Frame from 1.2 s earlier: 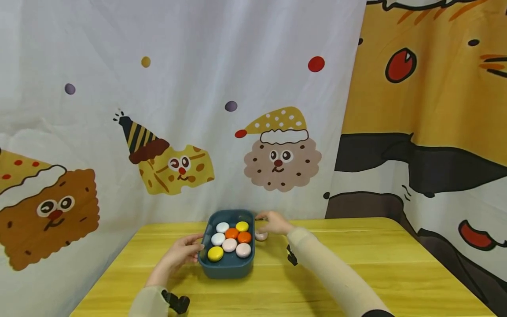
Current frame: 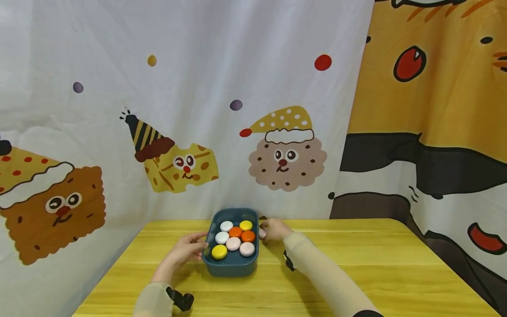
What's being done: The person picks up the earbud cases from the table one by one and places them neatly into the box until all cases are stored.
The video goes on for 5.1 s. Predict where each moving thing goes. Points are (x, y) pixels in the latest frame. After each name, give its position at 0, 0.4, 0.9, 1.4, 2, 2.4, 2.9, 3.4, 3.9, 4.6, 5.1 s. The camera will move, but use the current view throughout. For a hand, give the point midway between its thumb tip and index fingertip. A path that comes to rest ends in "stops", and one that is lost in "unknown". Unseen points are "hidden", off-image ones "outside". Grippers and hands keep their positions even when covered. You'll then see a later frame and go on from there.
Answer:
round pale pink earbud case: (262, 233) (263, 233) (268, 230) (271, 230) (273, 231) (275, 233) (272, 234) (269, 235) (266, 236) (257, 236) (248, 238)
right hand: (262, 236) (263, 236) (268, 232) (271, 231) (272, 233) (275, 236) (271, 237) (269, 238) (266, 240) (256, 239) (246, 241)

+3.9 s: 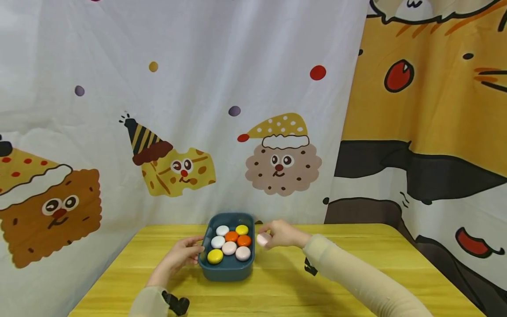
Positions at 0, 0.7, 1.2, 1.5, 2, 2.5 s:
round pale pink earbud case: (262, 240) (253, 239) (244, 241) (238, 244) (233, 250) (230, 253)
right hand: (262, 243) (253, 242) (243, 244) (237, 248) (232, 253) (229, 257)

